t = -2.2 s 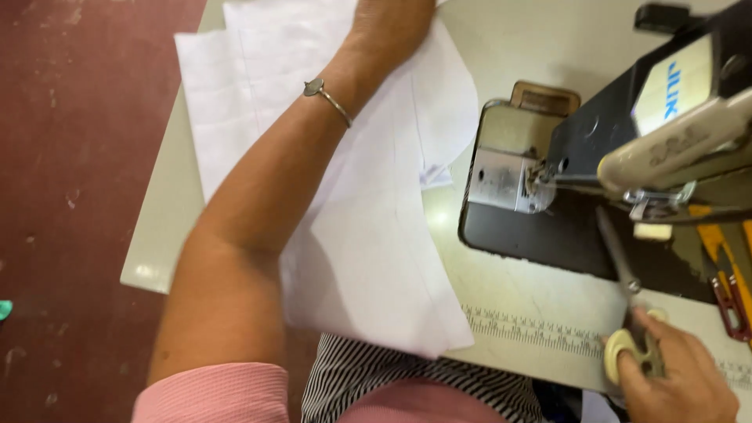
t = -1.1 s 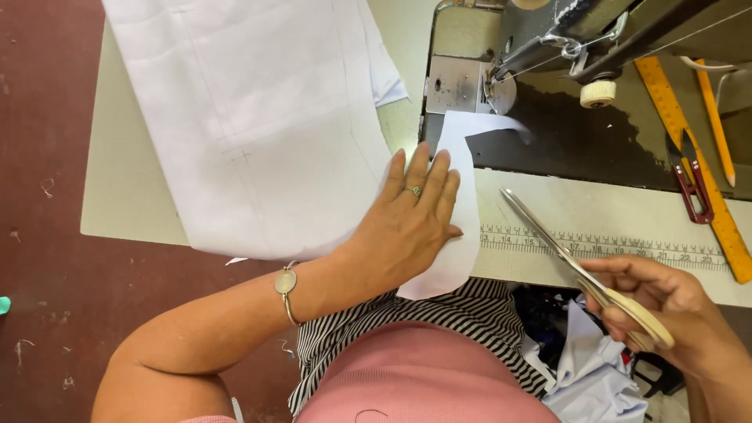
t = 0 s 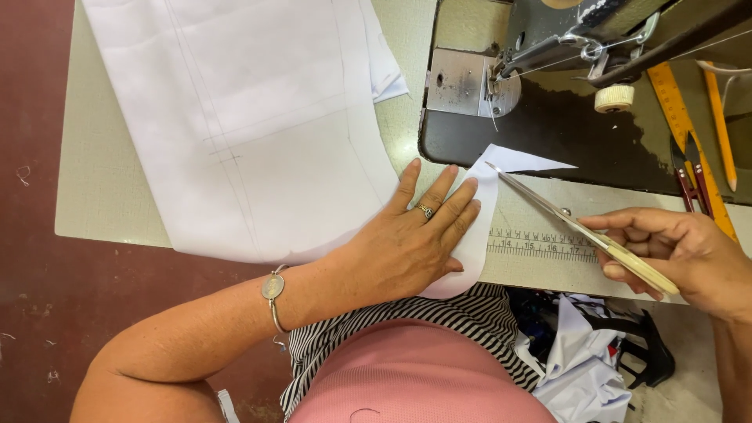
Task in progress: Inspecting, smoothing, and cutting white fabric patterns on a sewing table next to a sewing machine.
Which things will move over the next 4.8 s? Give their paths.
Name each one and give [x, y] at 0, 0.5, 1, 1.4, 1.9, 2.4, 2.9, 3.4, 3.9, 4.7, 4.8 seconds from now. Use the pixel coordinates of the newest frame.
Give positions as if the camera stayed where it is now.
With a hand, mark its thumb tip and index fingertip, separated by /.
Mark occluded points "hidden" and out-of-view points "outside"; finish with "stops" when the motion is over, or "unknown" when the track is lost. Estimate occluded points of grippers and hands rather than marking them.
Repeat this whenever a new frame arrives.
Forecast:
cream-handled scissors: [590, 235] [584, 223] [647, 177] stops
small curved white fabric piece: [474, 229] [475, 231] [495, 213] [496, 207] [539, 181] [554, 159] [529, 240] [529, 286] [521, 268] [497, 296] [501, 288]
triangular white fabric offcut: [523, 161] [522, 157] [631, 110] stops
left hand: [465, 269]/[477, 203] [464, 271]/[479, 208] [510, 226]/[509, 155] [487, 284]/[473, 290] [534, 150]/[526, 143] [547, 188]/[568, 170] [524, 225]/[523, 228] [466, 259]/[508, 272] [502, 249]/[497, 255] [517, 268]/[498, 264] [511, 261]/[506, 271]
right hand: [604, 276]/[580, 226] [592, 265]/[576, 212] [619, 231]/[615, 210] [501, 282]/[496, 257] [526, 221]/[571, 171] [543, 202]/[545, 195] [532, 245]/[535, 206] [536, 287]/[532, 277] [556, 275]/[535, 257] [510, 285]/[518, 258] [517, 275]/[523, 262]

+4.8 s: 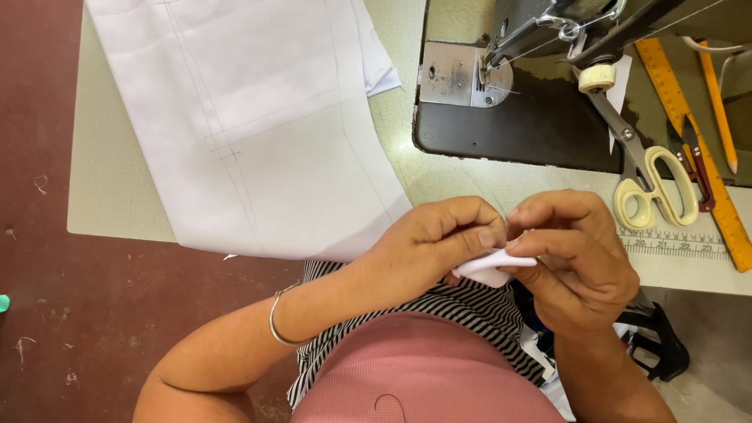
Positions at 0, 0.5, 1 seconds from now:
small curved white fabric piece: [491, 266] [509, 233] [486, 257]
left hand: [498, 237]/[495, 249] [471, 232]/[478, 224] [477, 282]/[462, 282]
right hand: [507, 254]/[513, 241] [515, 247]/[504, 205] [514, 242]/[473, 232]

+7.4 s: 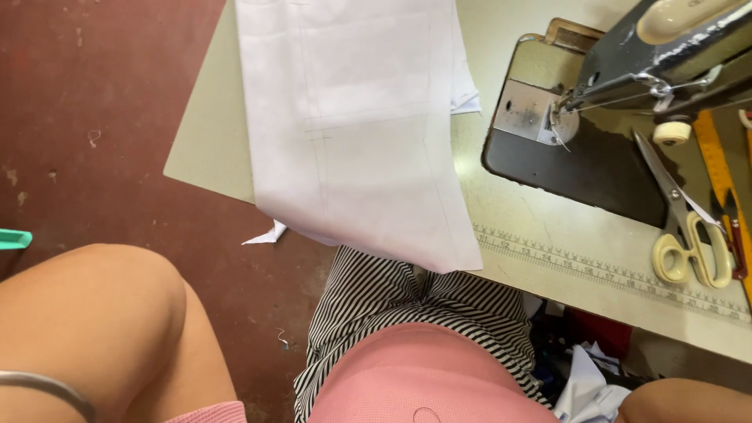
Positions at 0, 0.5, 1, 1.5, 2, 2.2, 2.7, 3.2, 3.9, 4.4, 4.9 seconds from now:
large white fabric panel with pencil marks: [353, 118] [353, 118] [353, 118] [353, 118] [353, 118] [353, 118] [375, 110] [371, 94] [388, 93] [391, 157] [394, 219]

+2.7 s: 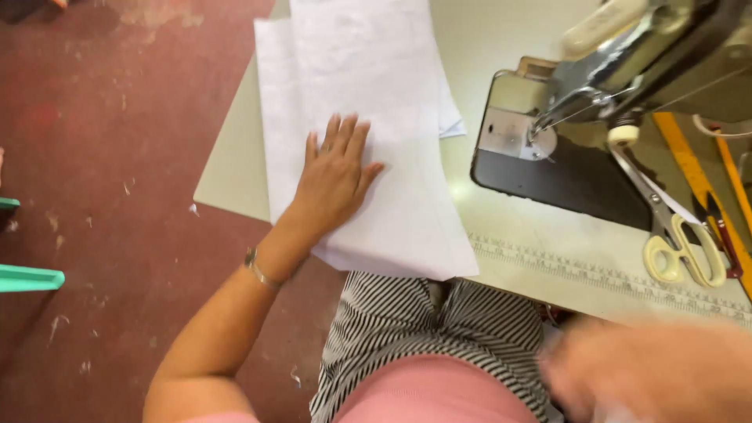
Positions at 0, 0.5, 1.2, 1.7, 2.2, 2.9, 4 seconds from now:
large white fabric panel with pencil marks: [364, 141] [359, 126] [372, 123] [375, 180] [378, 244] [358, 115] [358, 115]
long irregular white fabric strip: [587, 407] [587, 407] [587, 407] [587, 407] [587, 407] [587, 407] outside
left hand: [378, 156]/[362, 118] [385, 101]/[353, 59] [391, 62]/[368, 16] unknown
right hand: [578, 334]/[542, 320] [448, 132]/[437, 118] [457, 127]/[449, 115] unknown

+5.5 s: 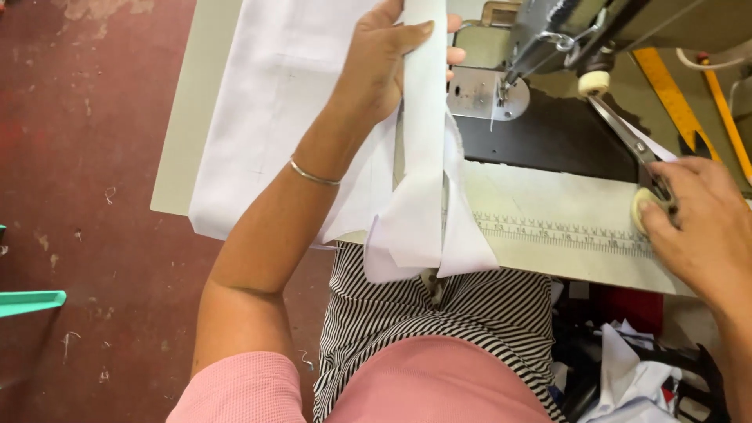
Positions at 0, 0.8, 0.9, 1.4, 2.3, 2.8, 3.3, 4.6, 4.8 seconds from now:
cream-handled scissors: [650, 170] [653, 203] [653, 211] [573, 191] [543, 214] [638, 230] [652, 204] [662, 203] [662, 203]
long irregular white fabric strip: [423, 153] [408, 155] [405, 155] [420, 134] [403, 196] [428, 154] [462, 134] [475, 147] [478, 150]
left hand: [433, 30]/[439, 0] [434, 9]/[419, 29] outside/[421, 28] [457, 3]/[449, 51] [523, 104]/[532, 123] [453, 42]/[462, 41] [437, 68]/[443, 50] [462, 135]/[456, 142] [450, 153]/[467, 141]
right hand: [646, 206]/[656, 167] [660, 246]/[662, 190] [661, 253]/[658, 200] [581, 248]/[575, 175] [564, 253]/[544, 197] [634, 270]/[639, 222] [653, 240]/[656, 196] [598, 237]/[601, 204] [508, 209]/[507, 181]

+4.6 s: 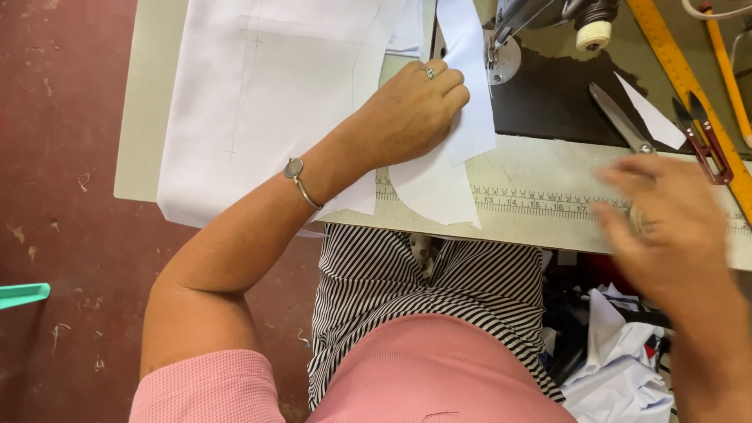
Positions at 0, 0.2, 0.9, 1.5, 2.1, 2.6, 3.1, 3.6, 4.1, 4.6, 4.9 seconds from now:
long irregular white fabric strip: [464, 118] [467, 120] [560, 177] [547, 167] [507, 151] [496, 150] [512, 136] [502, 142] [505, 139] [504, 140] [499, 160]
left hand: [449, 104]/[443, 113] [438, 125]/[455, 111] [458, 187]/[476, 185] [492, 111]/[473, 81] [508, 111]/[498, 118] [496, 124]/[479, 107] [488, 107]/[485, 112] [466, 95]/[465, 93] [464, 91]/[468, 87] [475, 100]/[470, 87] [498, 95]/[509, 84]
right hand: [592, 208]/[596, 174] [500, 183]/[498, 152] [736, 124]/[723, 113] [615, 124]/[622, 105] [555, 135]/[539, 98] [514, 114]/[520, 49] [532, 140]/[550, 101] [523, 136]/[537, 83] [524, 103]/[507, 70] [520, 118]/[528, 87] [483, 173]/[508, 133]

